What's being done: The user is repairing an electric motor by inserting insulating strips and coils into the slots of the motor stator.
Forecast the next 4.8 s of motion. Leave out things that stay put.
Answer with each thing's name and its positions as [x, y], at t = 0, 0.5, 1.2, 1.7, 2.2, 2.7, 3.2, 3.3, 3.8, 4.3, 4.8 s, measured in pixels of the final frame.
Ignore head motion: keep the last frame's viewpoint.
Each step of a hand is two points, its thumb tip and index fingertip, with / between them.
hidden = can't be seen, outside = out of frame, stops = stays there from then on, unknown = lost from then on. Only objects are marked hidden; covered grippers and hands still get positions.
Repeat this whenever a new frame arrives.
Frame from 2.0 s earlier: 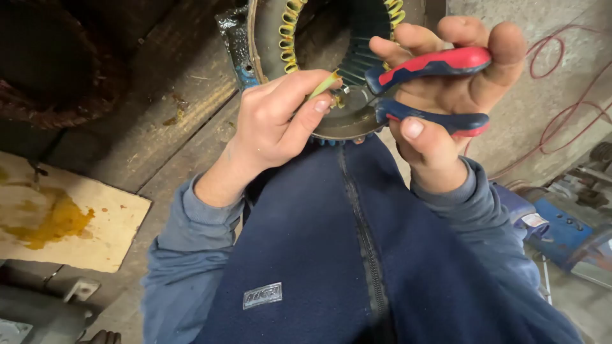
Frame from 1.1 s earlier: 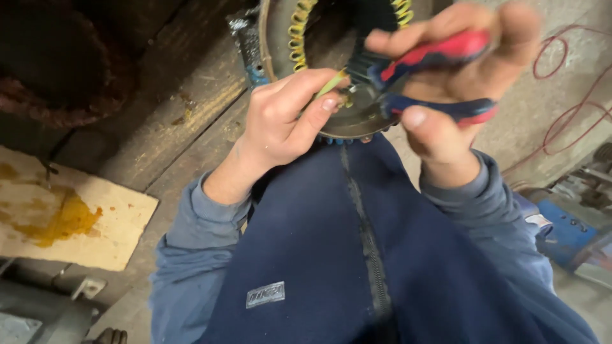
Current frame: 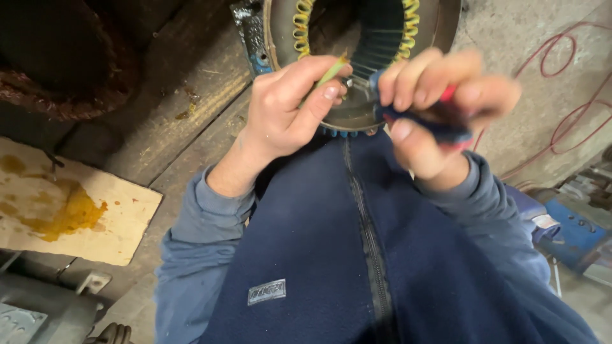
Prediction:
red and blue cutting pliers: [406, 103] [422, 75] [403, 101] [414, 71] [405, 71] [417, 58] [420, 62] [421, 60] [413, 61] [427, 61] [466, 64]
pale green insulating strip: [330, 74] [335, 76] [323, 61] [321, 68] [309, 62] [313, 63] [304, 61] [299, 62] [283, 60] [171, 165] [326, 232]
left hand: [337, 82]/[342, 66] [342, 86]/[350, 69] [329, 73]/[340, 61] [328, 80]/[340, 69] [316, 75]/[329, 64] [319, 77]/[333, 67] [308, 77]/[326, 65] [303, 77]/[320, 64] [288, 76]/[306, 60] [168, 151]/[188, 136] [329, 222]/[325, 207]
right hand: [405, 117]/[478, 93] [405, 109]/[502, 69] [379, 113]/[458, 83] [397, 98]/[488, 30] [389, 98]/[474, 23] [426, 68]/outside [407, 87]/[494, 8] [414, 77]/[487, 1] [419, 86]/outside [455, 82]/outside [515, 52]/[505, 18]

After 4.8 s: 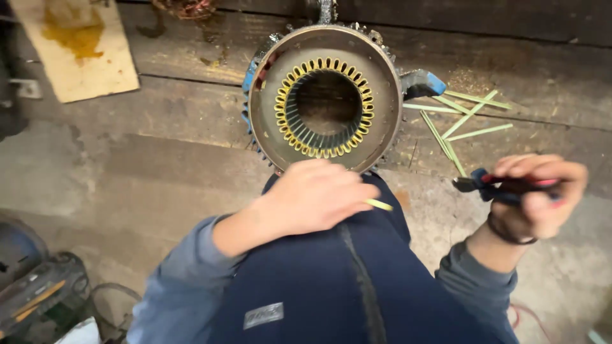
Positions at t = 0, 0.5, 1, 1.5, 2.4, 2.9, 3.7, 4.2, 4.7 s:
red and blue cutting pliers: [502, 186] [461, 201] [539, 169] [499, 159] [491, 159] [488, 156] [486, 162] [485, 161] [479, 157]
pale green insulating strip: [377, 204] [443, 188] [517, 87] stops
left hand: [364, 209]/[371, 196] [415, 185]/[415, 180] [254, 104]/[251, 87] [264, 89]/[255, 86] [258, 87]/[240, 30] [260, 82]/[240, 28] [263, 66]/[245, 12] [267, 64]/[249, 7] [267, 63]/[247, 6]
right hand: [535, 197]/[539, 177] [437, 189]/[447, 181] [563, 145]/[568, 139] [523, 138]/[527, 127] [515, 137]/[520, 125] [513, 134]/[516, 126] [511, 141]/[513, 130] [507, 137]/[509, 127] [500, 135]/[502, 125]

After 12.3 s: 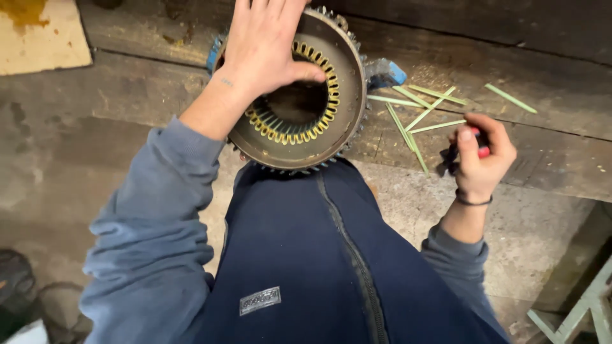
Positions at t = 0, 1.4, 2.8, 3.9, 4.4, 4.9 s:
red and blue cutting pliers: [461, 151] outside stops
left hand: [317, 80]/outside [587, 136]/[601, 148] unknown
right hand: [465, 126]/[472, 116] [601, 130]/[599, 120] outside unknown

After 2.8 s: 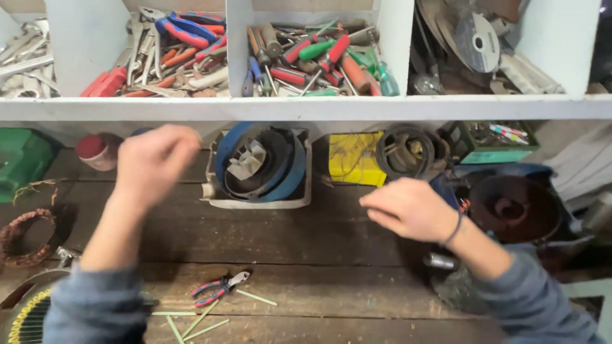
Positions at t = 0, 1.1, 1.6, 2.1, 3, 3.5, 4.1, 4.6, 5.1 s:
thin metal blade tool with dark handle: hidden hidden [290, 12] [275, 165] outside outside outside outside outside
left hand: [197, 145]/[196, 139] [194, 99]/[183, 83] [185, 108]/[175, 92] [174, 142]/[173, 139] outside outside outside outside outside
right hand: [372, 215]/[367, 204] [299, 47]/[300, 43] [302, 35]/[304, 28] unknown

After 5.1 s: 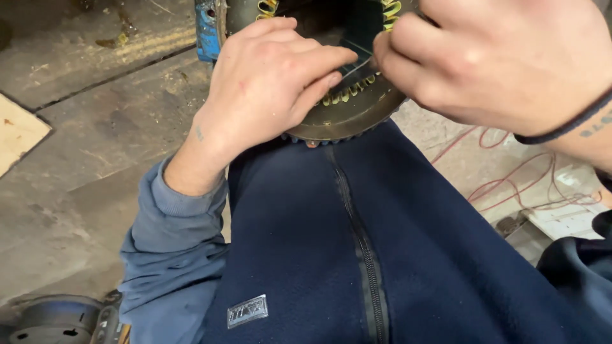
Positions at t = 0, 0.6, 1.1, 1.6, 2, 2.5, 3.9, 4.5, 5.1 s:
thin metal blade tool with dark handle: [363, 64] [348, 62] [350, 68] [307, 71] [272, 74] [277, 61] [263, 23] [272, 38] [284, 66]
left hand: [337, 83]/[345, 63] [342, 78]/[338, 57] [344, 81]/[335, 62] [292, 123]/[279, 105] [315, 176]/[218, 136] [327, 161]/[235, 118] [336, 157]/[233, 113] [336, 159]/[232, 115] [333, 161]/[242, 110]
right hand: [417, 50]/[408, 32] [396, 48]/[386, 29] [390, 51]/[394, 41] [354, 48]/[350, 36] [290, 67]/[290, 33] [290, 31]/[271, 6] outside [291, 21]/outside [293, 41]/[286, 34]

